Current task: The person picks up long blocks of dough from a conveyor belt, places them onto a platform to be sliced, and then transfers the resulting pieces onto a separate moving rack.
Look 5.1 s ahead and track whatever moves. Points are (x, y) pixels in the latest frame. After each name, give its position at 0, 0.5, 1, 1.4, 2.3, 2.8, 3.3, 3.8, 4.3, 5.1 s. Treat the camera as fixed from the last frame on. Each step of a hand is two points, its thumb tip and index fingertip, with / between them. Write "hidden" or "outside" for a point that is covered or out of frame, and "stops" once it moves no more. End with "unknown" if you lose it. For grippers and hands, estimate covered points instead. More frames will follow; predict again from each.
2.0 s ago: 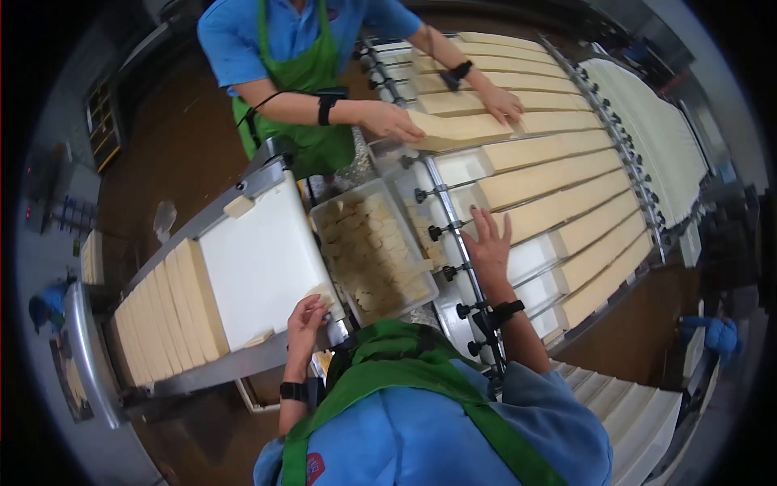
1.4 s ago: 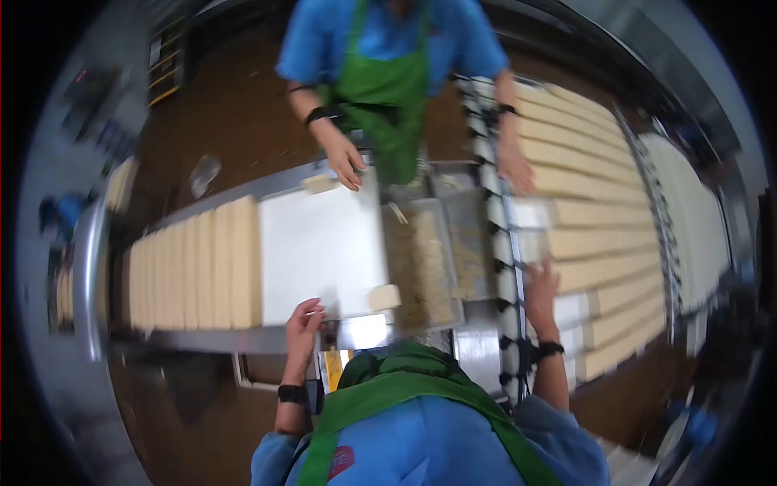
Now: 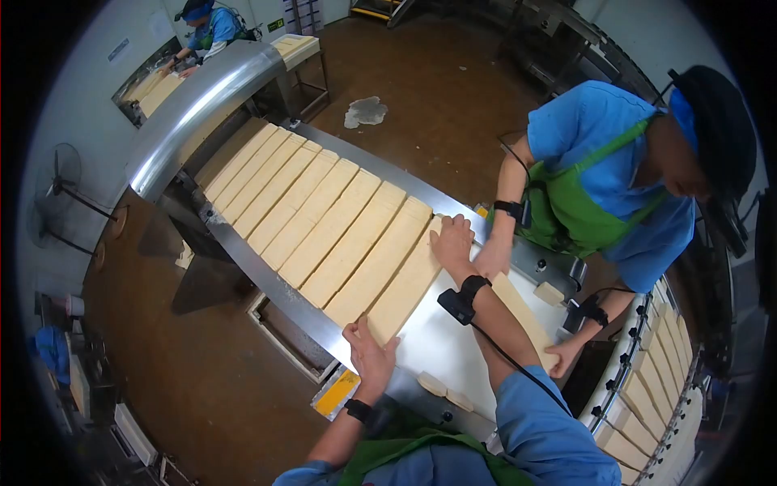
long dough block: (407, 282) (419, 294) (479, 333) (572, 436) outside outside outside stops
long dough block: (379, 261) (379, 261) (379, 261) (379, 261) (379, 261) (379, 261) (379, 261) (379, 261) (379, 261) (434, 298)
small dough offcut: hidden hidden hidden hidden (576, 485) (559, 452) (534, 442) (506, 429) (474, 396) (474, 396)
left hand: (397, 341)/(363, 317) (404, 341)/(377, 314) (433, 357)/(435, 324) (540, 430)/(563, 412) outside/(589, 482) (556, 452)/(577, 442) (514, 423)/(522, 407) (509, 436)/(514, 423) (456, 391)/(453, 372) (424, 358)/(394, 335)
right hand: (431, 235)/(446, 223) (446, 253)/(463, 239) (522, 333)/(536, 336) (599, 453)/(603, 456) (568, 485)/(584, 481) outside/(576, 481) outside/(572, 479) (566, 477)/(574, 470) (566, 438)/(586, 426) (457, 251)/(470, 236)

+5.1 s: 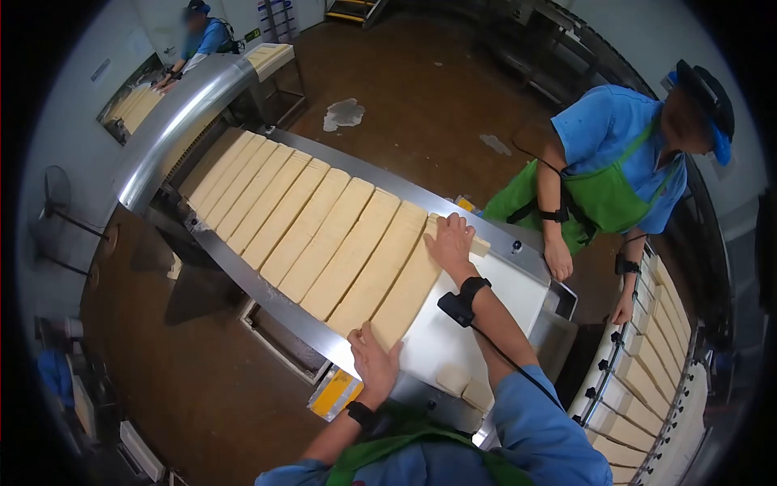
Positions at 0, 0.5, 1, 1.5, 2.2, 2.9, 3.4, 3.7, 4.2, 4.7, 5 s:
long dough block: (407, 286) (463, 313) (523, 363) outside outside stops
long dough block: hidden hidden hidden hidden hidden hidden (421, 300) (405, 285) (398, 282) (444, 299) (477, 320)
small dough offcut: hidden hidden hidden hidden (528, 478) (521, 473) (405, 350) stops
left hand: (399, 345)/(367, 322) (427, 353)/(407, 322) (451, 364)/(456, 336) outside/(579, 474) outside/(571, 482) (550, 480)/(571, 472) (465, 362)/(468, 342) (372, 345)/(345, 328) (388, 340)/(358, 316) (413, 342)/(392, 312) (418, 349)/(418, 302)
right hand: (427, 237)/(440, 221) (494, 281)/(512, 278) (547, 350)/(561, 350) outside outside outside/(568, 480) (560, 440)/(583, 424) (472, 314)/(479, 288) (419, 232)/(432, 218) (478, 268)/(496, 257) (503, 306)/(522, 305)

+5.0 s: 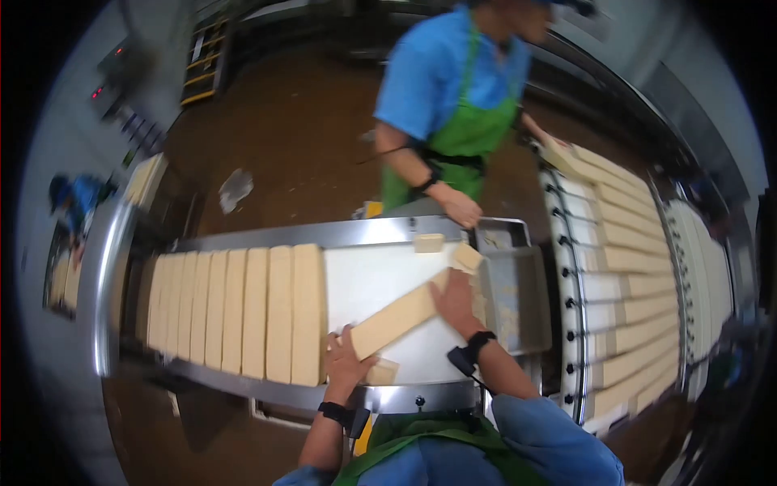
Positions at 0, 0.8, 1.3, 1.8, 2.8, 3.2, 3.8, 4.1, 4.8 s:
long dough block: (398, 316) (616, 400) (611, 425) (629, 420) (631, 408) stops
long dough block: (308, 313) (308, 313) (308, 313) (308, 313) (343, 314) (353, 314) (377, 315) (406, 315) (593, 287)
left hand: (379, 362)/(353, 325) (576, 412)/(597, 383) (586, 438)/(592, 412) (586, 432)/(604, 410) (359, 382)/(332, 379) (370, 374)/(333, 367) (383, 367)/(348, 357) (398, 362)/(364, 337) (574, 304)/(585, 274)
right hand: (430, 284)/(448, 272) (635, 395)/(641, 396) (630, 403)/(635, 402) (590, 436)/(608, 419) (465, 329)/(467, 299) (343, 272)/(343, 248) (377, 264)/(389, 251) (427, 272)/(441, 261) (621, 277)/(631, 275)

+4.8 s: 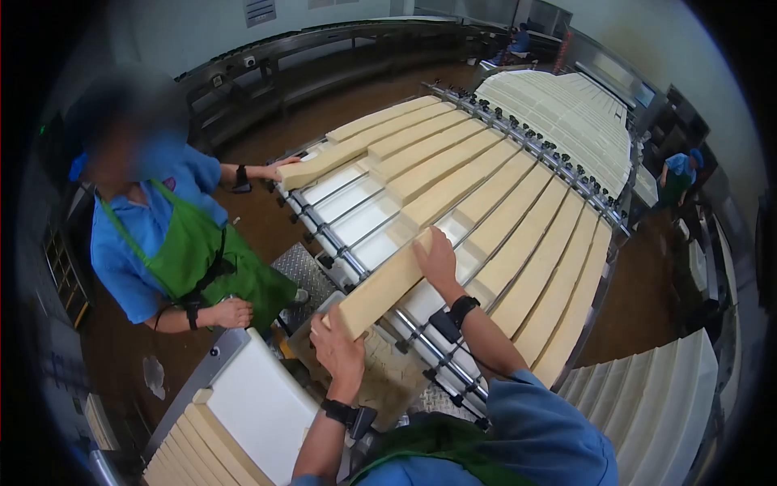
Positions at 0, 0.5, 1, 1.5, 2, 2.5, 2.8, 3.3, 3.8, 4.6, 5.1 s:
long dough block: (384, 286) (416, 257) (439, 239) (431, 247) stops
long dough block: (226, 446) (226, 446) (226, 446) (226, 446) (247, 439) (264, 426) (274, 416) (371, 334) (434, 287) (462, 265) (454, 270)
small dough offcut: hidden hidden hidden hidden hidden hidden hidden hidden hidden (362, 344) (308, 435)
left hand: (357, 334)/(335, 303) (394, 278)/(375, 254) (364, 306)/(348, 281) (265, 482)/outside (274, 478)/outside (277, 468)/(252, 474) (292, 461)/(256, 458) (342, 386)/(315, 364) (416, 311)/(400, 284) (362, 353)/(357, 326) (330, 410)/(330, 400)
right hand: (414, 242)/(430, 226) (424, 243)/(444, 224) (385, 289)/(381, 261) (274, 370)/(262, 352) (203, 418)/(194, 404) (224, 396)/(224, 377) (249, 386)/(256, 369) (403, 294)/(420, 274) (454, 257)/(474, 245) (410, 321)/(401, 307) (407, 316)/(404, 309)

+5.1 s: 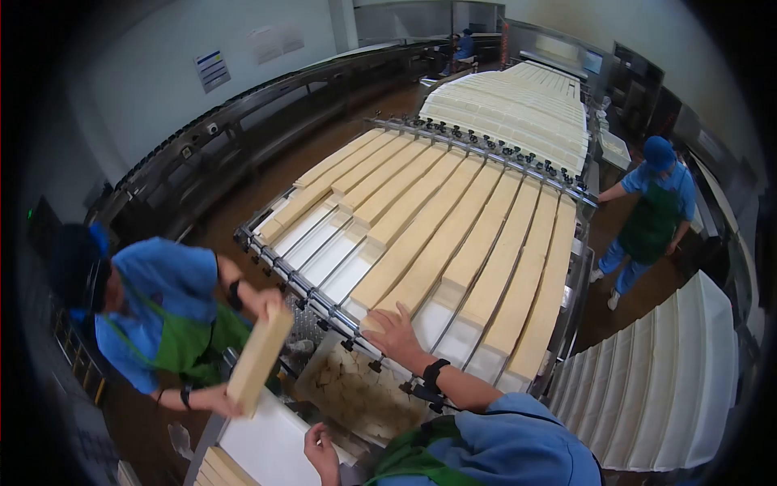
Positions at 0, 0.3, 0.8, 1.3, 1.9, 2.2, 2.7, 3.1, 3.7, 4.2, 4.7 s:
long dough block: hidden hidden outside outside outside outside outside outside (274, 453) (401, 350) (415, 339)
small dough offcut: (308, 458) outside outside outside outside hidden hidden hidden hidden hidden hidden
left hand: (324, 434)/(322, 425) (311, 449)/(309, 443) (329, 465)/(325, 457) (301, 483)/(297, 477) outside outside outside outside outside/(267, 482) (384, 399)/(355, 374) (395, 373)/(372, 348)
right hand: (370, 338)/(365, 332) (368, 337)/(366, 330) (372, 338)/(365, 333) (376, 336)/(357, 320) (279, 431)/(257, 424) outside/(212, 482) (217, 467)/(209, 456) (227, 461)/(216, 446) (267, 421)/(270, 401) (427, 295)/(439, 285) (431, 292)/(449, 283)

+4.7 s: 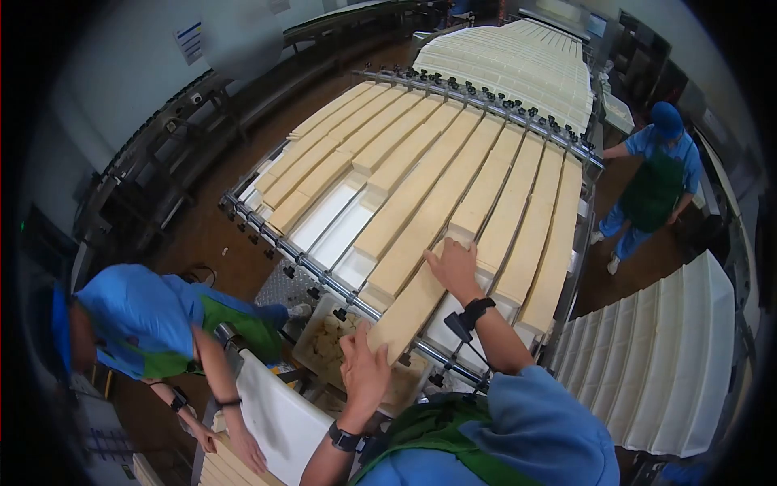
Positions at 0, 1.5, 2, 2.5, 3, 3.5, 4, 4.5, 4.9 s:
long dough block: (410, 309) (436, 271) stops
left hand: (389, 349)/(362, 322) (323, 414)/(318, 405) (322, 435)/(317, 428) (334, 434)/(326, 425) (337, 434)/(330, 425) (337, 435)/(331, 427) (336, 433)/(332, 427) (313, 451)/(308, 445) outside
right hand: (426, 255)/(446, 245) (395, 343)/(388, 332) (394, 342)/(388, 331) (394, 338)/(389, 330) (396, 336)/(390, 329) (400, 334)/(390, 329) (398, 331)/(390, 329) (402, 326)/(380, 304) (319, 384)/(297, 370)

